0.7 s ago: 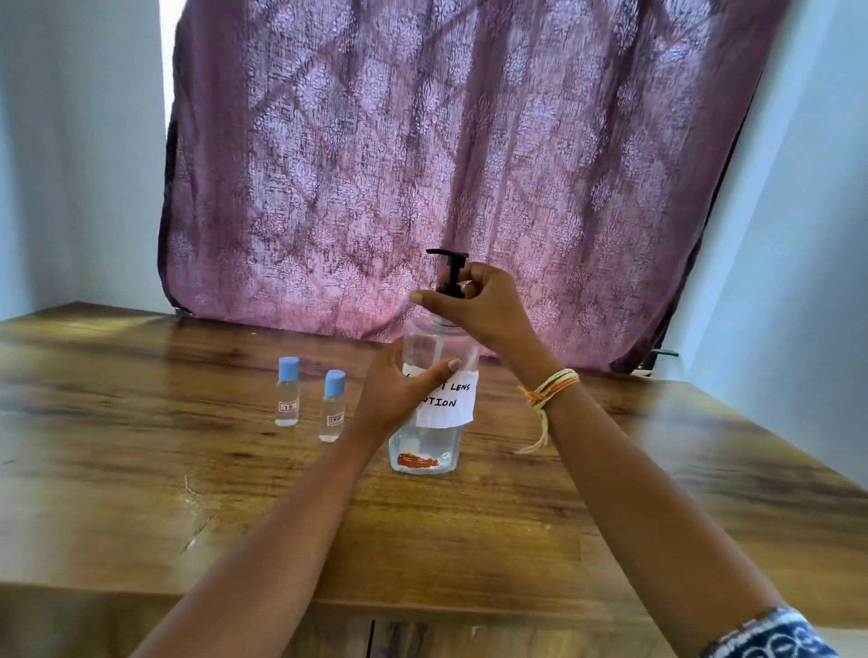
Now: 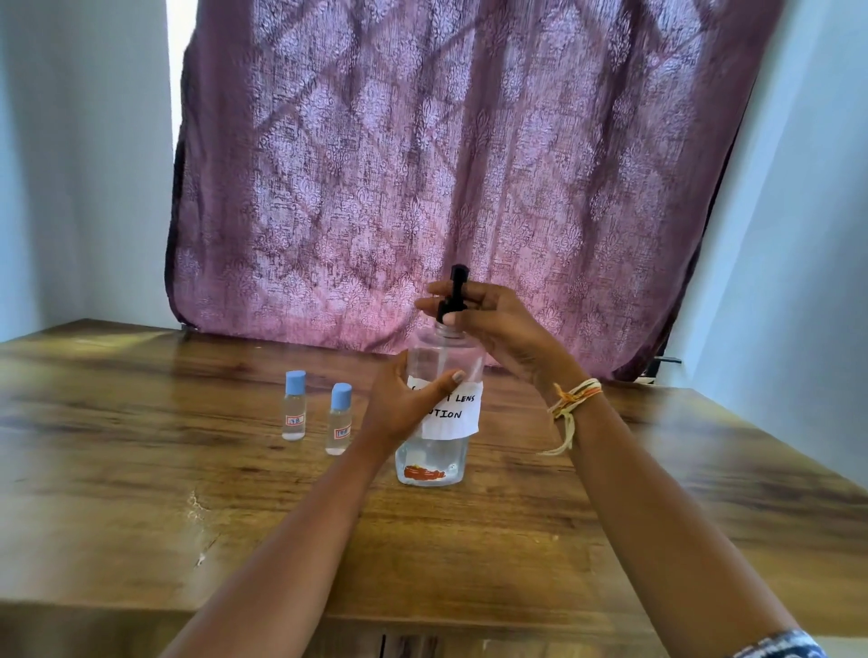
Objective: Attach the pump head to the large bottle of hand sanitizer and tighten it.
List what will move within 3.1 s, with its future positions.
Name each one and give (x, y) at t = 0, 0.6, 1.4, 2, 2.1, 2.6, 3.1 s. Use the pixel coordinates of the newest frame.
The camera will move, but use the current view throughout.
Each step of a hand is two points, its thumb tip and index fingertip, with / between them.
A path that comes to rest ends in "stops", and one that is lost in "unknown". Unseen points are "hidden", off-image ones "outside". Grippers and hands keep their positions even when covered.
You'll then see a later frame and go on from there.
left hand: (461, 375)/(453, 366) (464, 374)/(452, 364) (464, 379)/(447, 370) (464, 410)/(445, 372) (452, 444)/(434, 397) (415, 466)/(398, 428) (398, 473)/(395, 465)
right hand: (441, 325)/(429, 296) (454, 329)/(436, 303) (449, 325)/(441, 301) (454, 420)/(477, 364) (441, 461)/(456, 396) (421, 479)/(437, 426) (421, 480)/(443, 431)

